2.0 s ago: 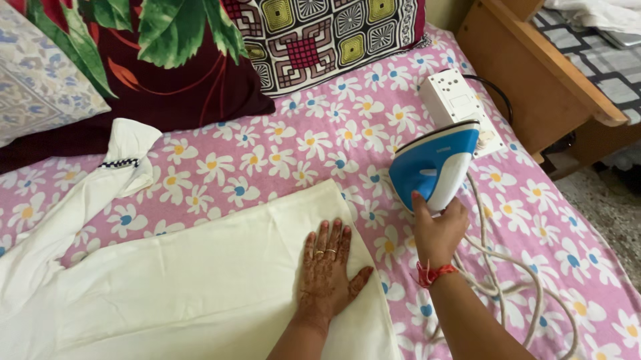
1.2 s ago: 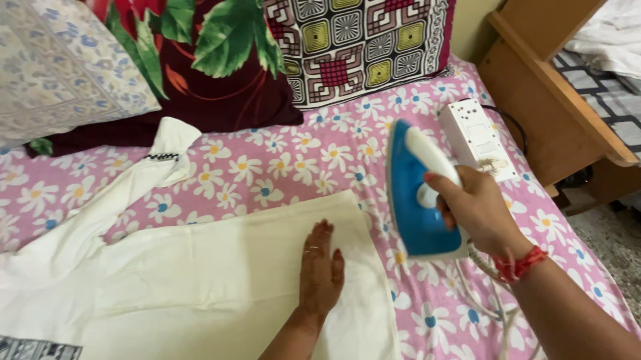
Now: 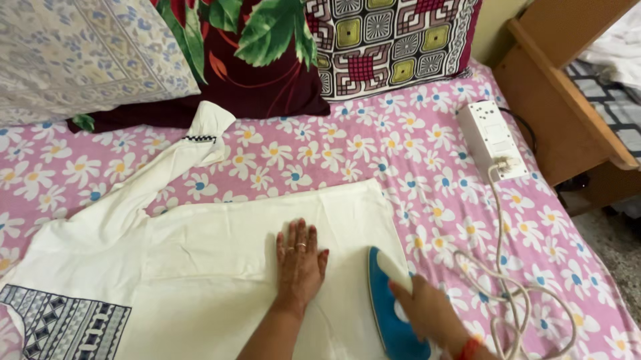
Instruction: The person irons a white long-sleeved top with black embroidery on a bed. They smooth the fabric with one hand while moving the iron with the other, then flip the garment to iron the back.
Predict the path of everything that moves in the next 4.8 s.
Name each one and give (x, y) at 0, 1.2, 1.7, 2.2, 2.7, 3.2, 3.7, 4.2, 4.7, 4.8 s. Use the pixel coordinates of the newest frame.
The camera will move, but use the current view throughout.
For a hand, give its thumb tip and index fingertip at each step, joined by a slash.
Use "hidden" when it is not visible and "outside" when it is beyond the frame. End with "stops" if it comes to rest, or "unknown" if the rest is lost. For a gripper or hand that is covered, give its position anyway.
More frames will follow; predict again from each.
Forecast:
blue and white electric iron: (398, 305) (412, 323) (412, 290) outside outside outside outside outside outside outside
left hand: (326, 250)/(311, 225) (346, 277)/(333, 249) (368, 302)/(359, 272) (375, 343)/(365, 309) outside outside outside outside outside outside
right hand: (392, 284)/(410, 297) (404, 286)/(420, 305) (406, 256)/(428, 265) (415, 325)/(432, 345) outside outside outside outside outside outside

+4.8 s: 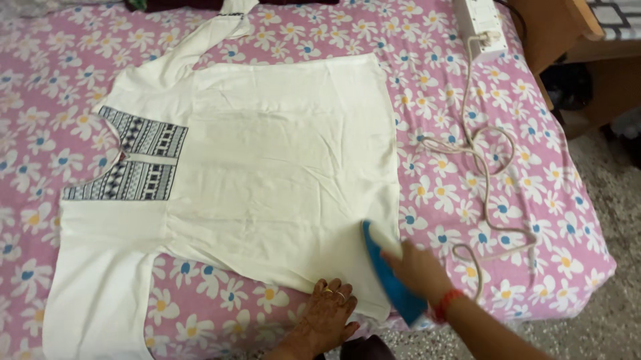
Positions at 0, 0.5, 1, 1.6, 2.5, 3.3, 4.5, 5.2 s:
blue and white electric iron: (393, 272) (400, 234) (390, 270) (346, 168) (325, 116) (335, 88) (345, 68) (345, 95)
left hand: (355, 330)/(350, 306) (371, 338)/(364, 302) (359, 317)/(353, 302) (352, 281)/(340, 259) (345, 235)/(310, 207) (344, 160)/(307, 145) stops
right hand: (384, 253)/(404, 252) (385, 214)/(406, 216) (377, 266)/(394, 252) (339, 163)/(328, 153) (303, 98)/(325, 96) (315, 74)/(333, 71) (323, 54)/(342, 52) (327, 87)/(340, 81)

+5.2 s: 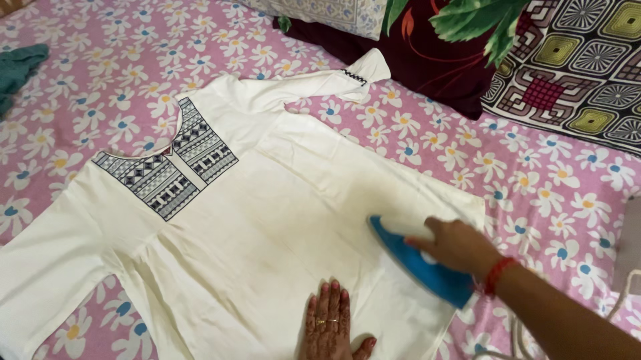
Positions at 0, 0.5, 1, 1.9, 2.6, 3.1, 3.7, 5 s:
blue and white electric iron: (425, 260) (462, 246) (416, 249) (381, 306) (356, 348) (343, 354) (333, 310) outside
left hand: (372, 336)/(339, 290) (373, 336)/(339, 289) (373, 345)/(340, 296) outside/(321, 333) outside/(295, 352) outside outside outside
right hand: (408, 240)/(429, 234) (450, 221)/(470, 225) (396, 225)/(417, 222) (358, 284)/(385, 281) (333, 325)/(366, 318) (321, 330)/(352, 325) (313, 286)/(345, 282) (338, 347)/(366, 351)

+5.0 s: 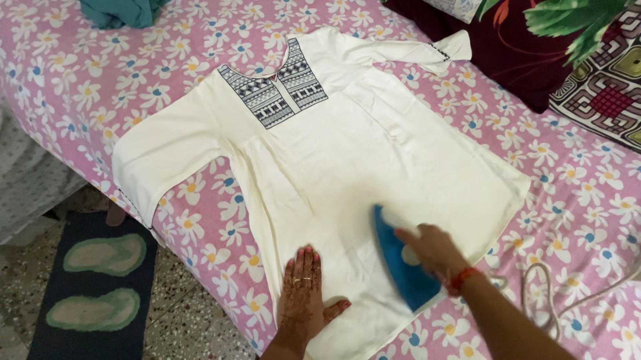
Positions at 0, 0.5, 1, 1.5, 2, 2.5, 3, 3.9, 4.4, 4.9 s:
blue and white electric iron: (406, 258) (369, 241) (348, 261) (351, 293) (335, 269) (360, 320) (412, 294) (341, 194) (293, 68) (248, 117)
left hand: (348, 302)/(313, 253) (343, 307)/(306, 258) (336, 310)/(295, 261) (328, 320)/(286, 265) (325, 335)/(279, 274) (325, 346)/(282, 280) (317, 352)/(293, 289) (265, 226)/(265, 212) (217, 148)/(224, 126) (214, 147)/(222, 125)
right hand: (397, 229)/(414, 244) (356, 213)/(377, 224) (334, 241)/(356, 249) (336, 277)/(360, 282) (320, 247)/(343, 261) (351, 309)/(377, 313) (407, 275)/(424, 278) (329, 150)/(350, 177) (277, 29)/(299, 58) (241, 103)/(251, 108)

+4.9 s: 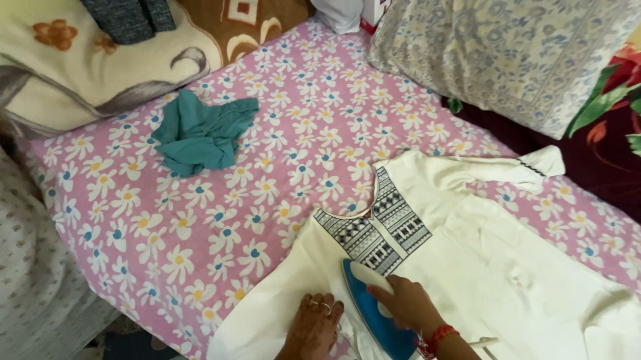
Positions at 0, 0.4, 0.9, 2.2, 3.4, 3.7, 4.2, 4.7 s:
blue and white electric iron: (381, 308) (350, 263) (346, 267) (330, 266) (382, 335) (400, 355) (377, 359) outside
left hand: (335, 336)/(338, 304) (313, 273)/(292, 255) (294, 258)/(286, 253) (289, 257)/(286, 257) (328, 330)/(324, 298) (324, 326)/(326, 319) (309, 330)/(313, 332) (319, 335)/(316, 332)
right hand: (372, 295)/(375, 289) (339, 239)/(357, 248) (334, 247)/(356, 256) (316, 250)/(335, 250) (368, 318)/(386, 316) (386, 332)/(406, 335) (357, 340)/(380, 336) outside

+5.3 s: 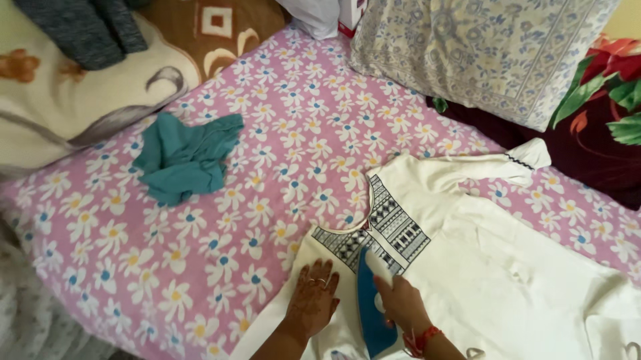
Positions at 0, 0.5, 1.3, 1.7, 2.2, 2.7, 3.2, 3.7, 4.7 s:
blue and white electric iron: (382, 300) (393, 273) (417, 233) (417, 227) (416, 218) (416, 217) stops
left hand: (338, 299)/(336, 273) (351, 243)/(357, 229) (384, 202)/(378, 202) (390, 191)/(380, 185) (379, 178)/(377, 177) (389, 186)/(383, 179) (379, 187)/(376, 172) (381, 172)/(371, 163) (383, 184)/(385, 173)
right hand: (375, 276)/(385, 295) (394, 258)/(406, 275) (421, 211)/(426, 232) (420, 207)/(427, 228) (418, 193)/(425, 216) (418, 192)/(425, 215) (411, 188)/(419, 211) (408, 187)/(416, 208) (412, 190)/(420, 211)

